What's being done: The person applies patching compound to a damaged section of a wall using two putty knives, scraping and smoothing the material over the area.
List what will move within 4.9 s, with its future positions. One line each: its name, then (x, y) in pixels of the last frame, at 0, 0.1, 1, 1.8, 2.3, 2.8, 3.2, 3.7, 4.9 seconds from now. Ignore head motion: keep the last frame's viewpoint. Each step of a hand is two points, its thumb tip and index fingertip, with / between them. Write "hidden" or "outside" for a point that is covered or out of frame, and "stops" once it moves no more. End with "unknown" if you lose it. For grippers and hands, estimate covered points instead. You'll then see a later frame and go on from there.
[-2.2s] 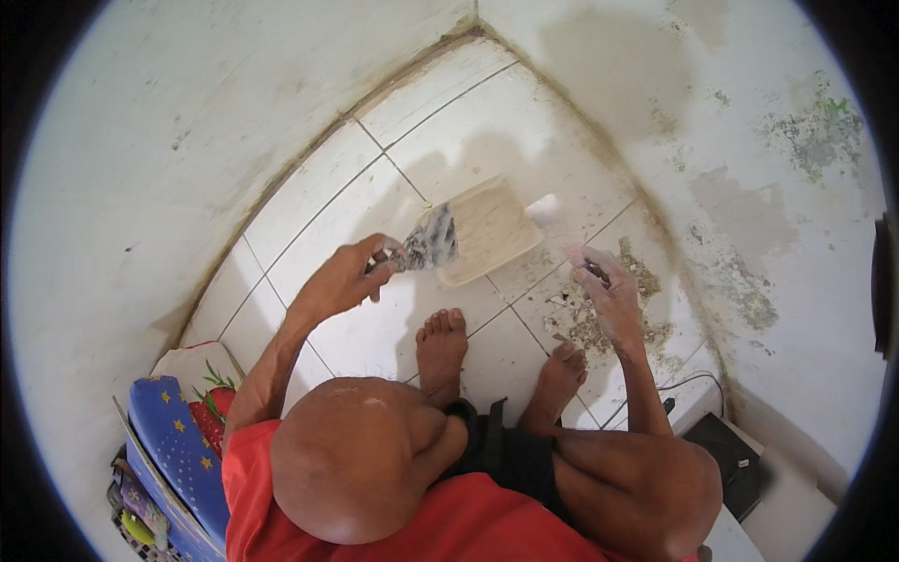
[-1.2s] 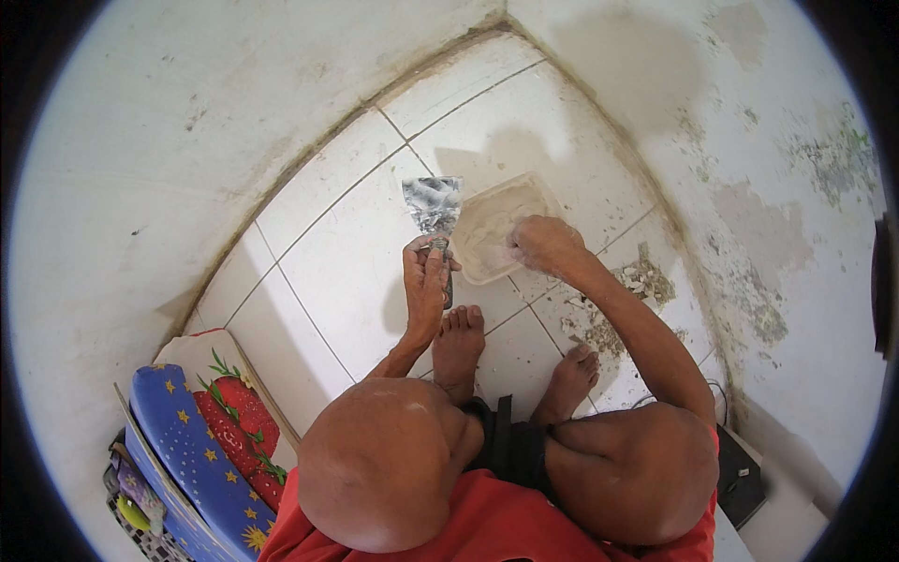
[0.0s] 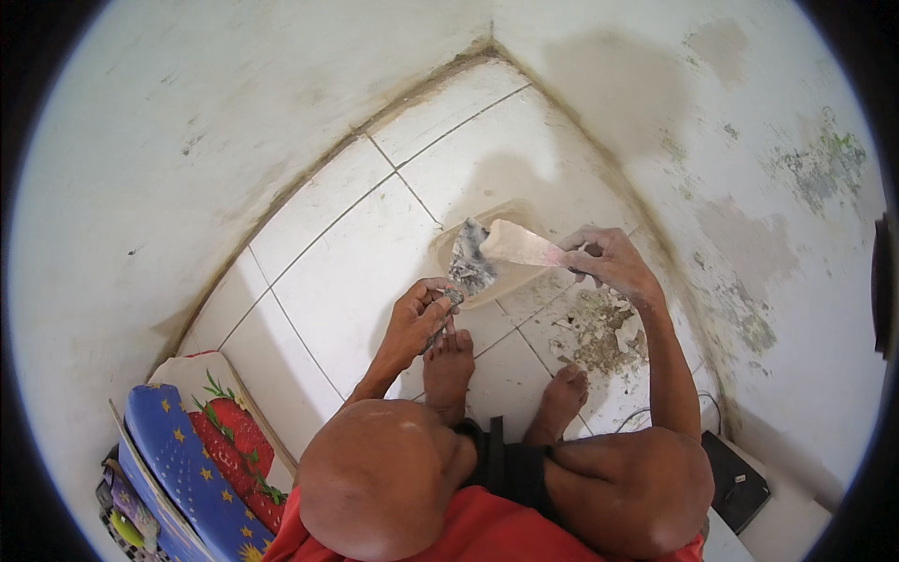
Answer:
wide metal putty knife: (462, 278) (467, 283) (481, 288) (469, 280) (469, 262) (472, 272) (478, 282) (470, 275) (456, 272)
narrow black-handled putty knife: (545, 253) (541, 249) (610, 245) (551, 258) (580, 273) (553, 280) (555, 280) (589, 272) hidden
left hand: (445, 299)/(450, 286) (449, 303)/(455, 292) (447, 307)/(456, 290) (435, 299)/(445, 285) (446, 286)/(452, 274) (457, 299)/(459, 283) (463, 307)/(464, 288) (446, 302)/(446, 291) (438, 295)/(438, 282)
right hand: (567, 259)/(564, 256) (562, 258)/(560, 250) (622, 262)/(625, 249) (572, 268)/(572, 260) (601, 287)/(598, 280) (567, 293)/(565, 289) (570, 291)/(565, 288) (595, 310)/(601, 277) unknown

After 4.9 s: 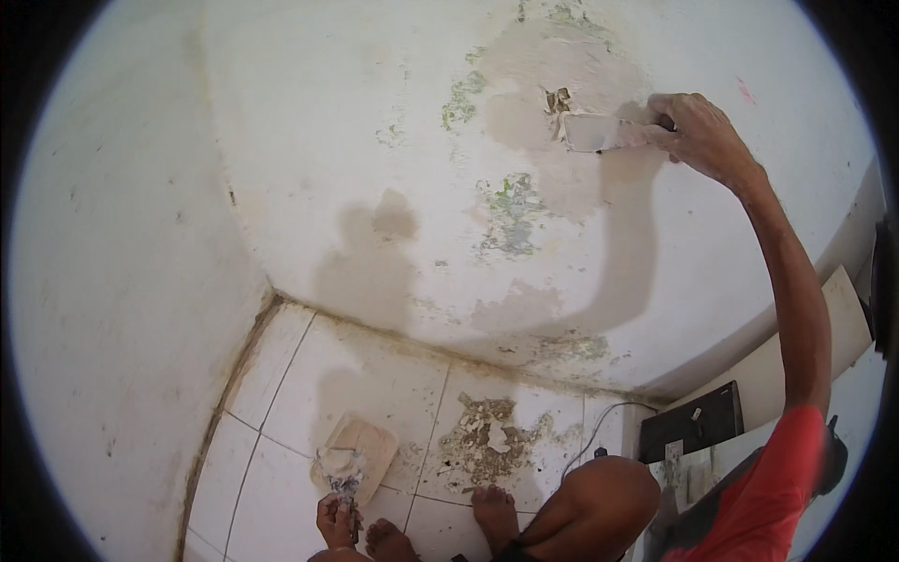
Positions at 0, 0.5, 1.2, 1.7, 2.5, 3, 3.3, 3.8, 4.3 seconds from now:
narrow black-handled putty knife: (622, 132) (685, 145) (672, 123) (618, 169) (676, 206) (593, 193) (603, 248) (611, 190) (630, 199)
right hand: (640, 139)/(668, 144) (702, 152)/(730, 153) (693, 134)/(712, 140) (624, 186)/(632, 189) (686, 220)/(691, 221) (593, 207)/(598, 209) (606, 257)/(611, 261) (612, 200)/(614, 207) (629, 204)/(631, 212)

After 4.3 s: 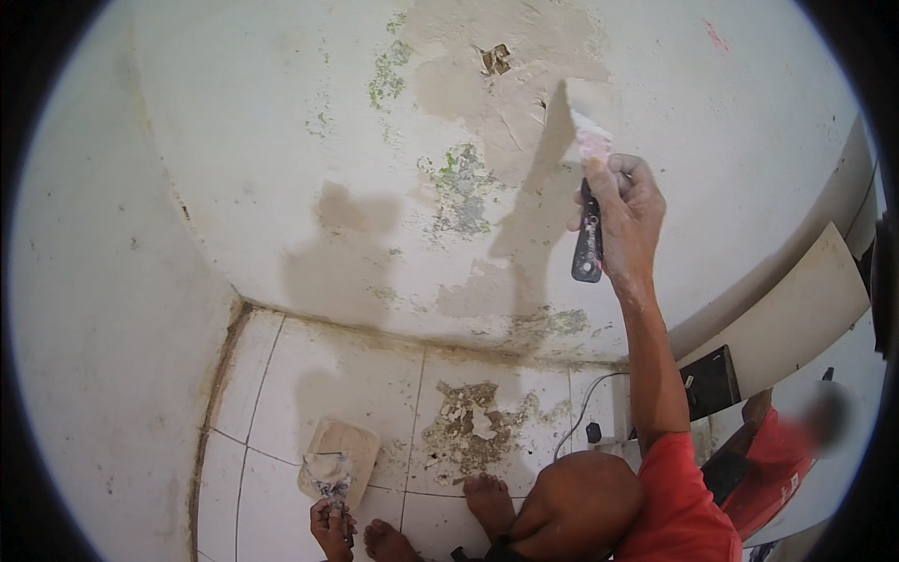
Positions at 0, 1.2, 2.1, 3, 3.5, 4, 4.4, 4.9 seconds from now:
narrow black-handled putty knife: (593, 160) (616, 160) (379, 461) (375, 463) (504, 300) (569, 88) (566, 57) (580, 54)
right hand: (592, 166)/(595, 175) (625, 179)/(630, 179) (388, 457)/(395, 466) (385, 458)/(393, 467) (520, 332)/(518, 296) (589, 89)/(598, 96) (595, 55)/(623, 53) (605, 58)/(632, 63)

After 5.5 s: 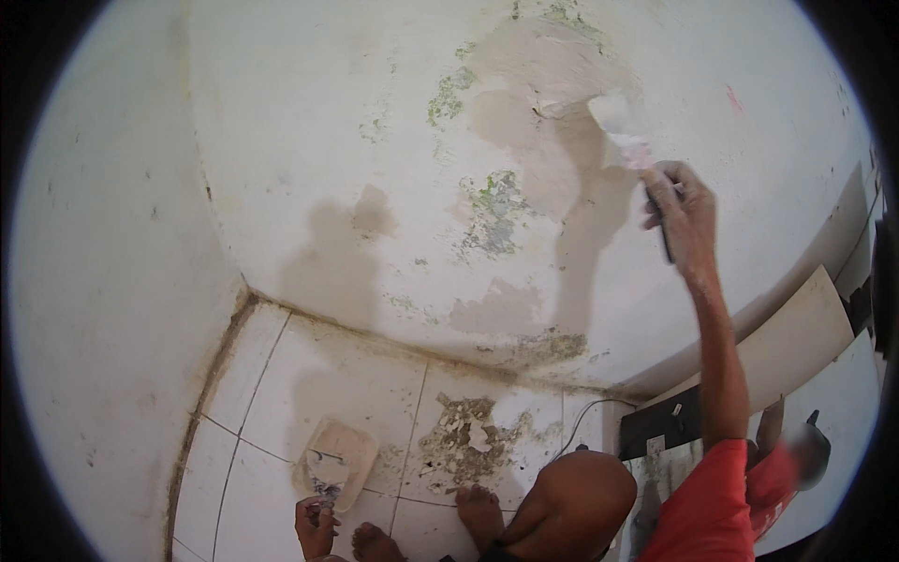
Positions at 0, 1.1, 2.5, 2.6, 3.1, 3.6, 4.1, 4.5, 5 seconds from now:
wide metal putty knife: (326, 489) (323, 488) (324, 490) (321, 491) (330, 483) (338, 477) (318, 461) (338, 469) (329, 472)
narrow black-handled putty knife: (638, 157) (490, 231) (596, 252) (582, 271) (457, 443) (378, 432) (402, 437) (389, 448) (395, 448)
left hand: (326, 509)/(318, 501) (327, 506)/(317, 499) (325, 510)/(317, 501) (326, 508)/(318, 499) (324, 502)/(321, 498) (327, 499)/(327, 489) (320, 487)/(313, 477) (343, 488)/(332, 473) (333, 496)/(322, 482)
right hand: (648, 169)/(649, 187) (502, 227)/(505, 245) (598, 254)/(592, 279) (586, 271)/(581, 293) (436, 429)/(431, 428) (395, 438)/(380, 426) (414, 439)/(408, 441) (401, 448)/(411, 460) (407, 446)/(403, 453)

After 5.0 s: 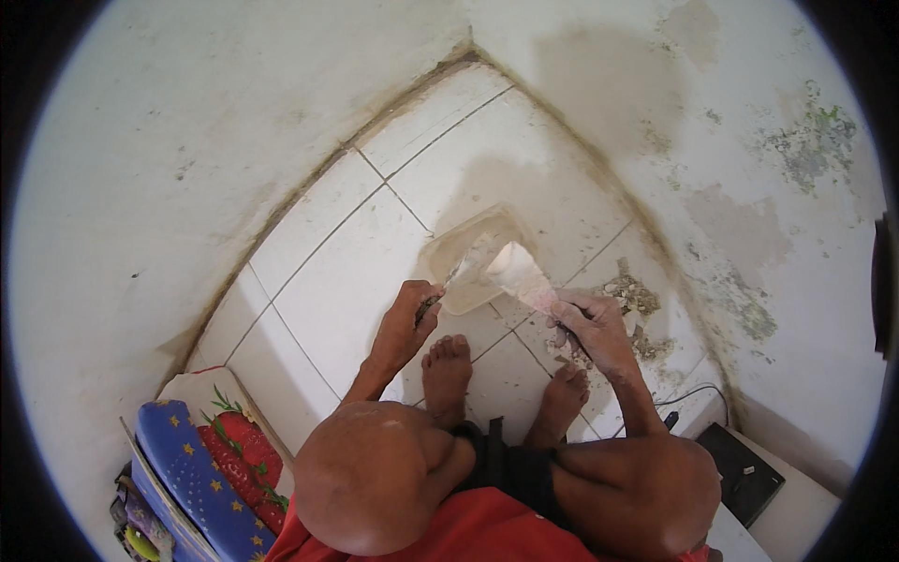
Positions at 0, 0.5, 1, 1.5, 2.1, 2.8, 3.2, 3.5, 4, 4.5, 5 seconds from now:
wide metal putty knife: (449, 280) (453, 265) (462, 279) (461, 284) (463, 278) (473, 301) (456, 283) (455, 299) (454, 312) (444, 303) (441, 276)
narrow black-handled putty knife: (542, 298) (524, 295) (526, 292) (537, 296) (532, 289) (542, 290) (555, 288) (572, 304) (562, 266) (556, 268) (500, 269)
left hand: (436, 308)/(434, 287) (441, 297)/(436, 284) (451, 318)/(443, 299) (441, 315)/(443, 295) (449, 313)/(445, 297) (454, 330)/(452, 307) (436, 316)/(432, 297) (427, 319)/(432, 302) (426, 328)/(430, 314) (419, 325)/(420, 312) (427, 315)/(426, 298)
right hand: (557, 305)/(546, 307) (537, 307)/(527, 311) (539, 303)/(529, 309) (550, 307)/(544, 316) (546, 299)/(538, 303) (554, 292)/(547, 300) (570, 294)/(560, 299) (578, 295)/(570, 305) (572, 281)/(560, 275) (575, 284)/(560, 266) (490, 288)/(485, 271)

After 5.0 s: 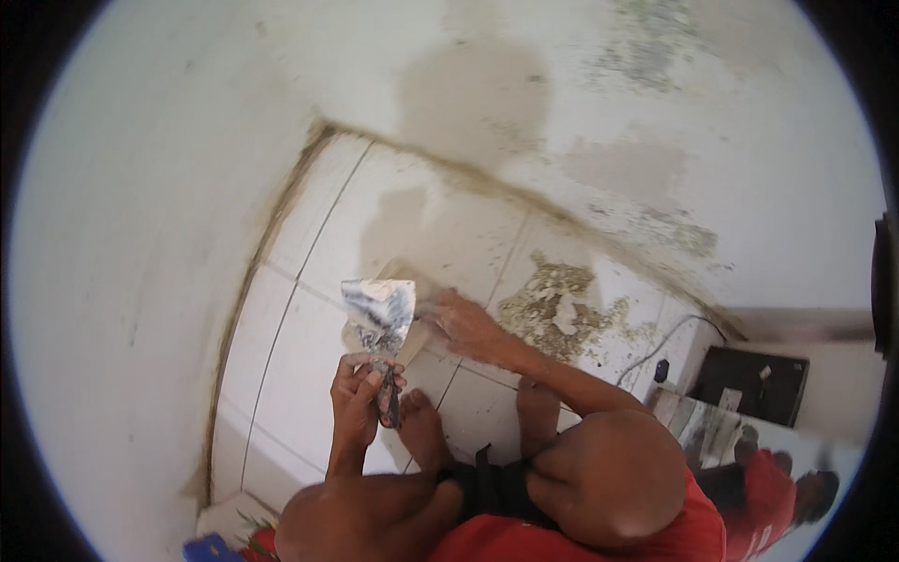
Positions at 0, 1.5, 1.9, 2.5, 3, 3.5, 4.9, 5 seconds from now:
wide metal putty knife: (381, 337) (633, 224) (594, 253) (601, 257) (613, 216) (648, 252) (646, 270) (646, 261)
narrow black-handled putty knife: (427, 312) (450, 342) stops
left hand: (382, 374)/(376, 360) (281, 431)/(283, 391) (271, 429)/(273, 396) (280, 457)/(279, 413) (257, 435)/(271, 405) (258, 423)/(261, 397) (259, 431)/(264, 404) (259, 431)/(264, 403)
right hand: (429, 331)/(420, 319) (603, 209)/(642, 235) (563, 250)/(600, 250) (572, 261)/(615, 256) (575, 209)/(633, 230) (625, 244)/(654, 250) (633, 274)/(643, 267) (636, 264)/(647, 256)

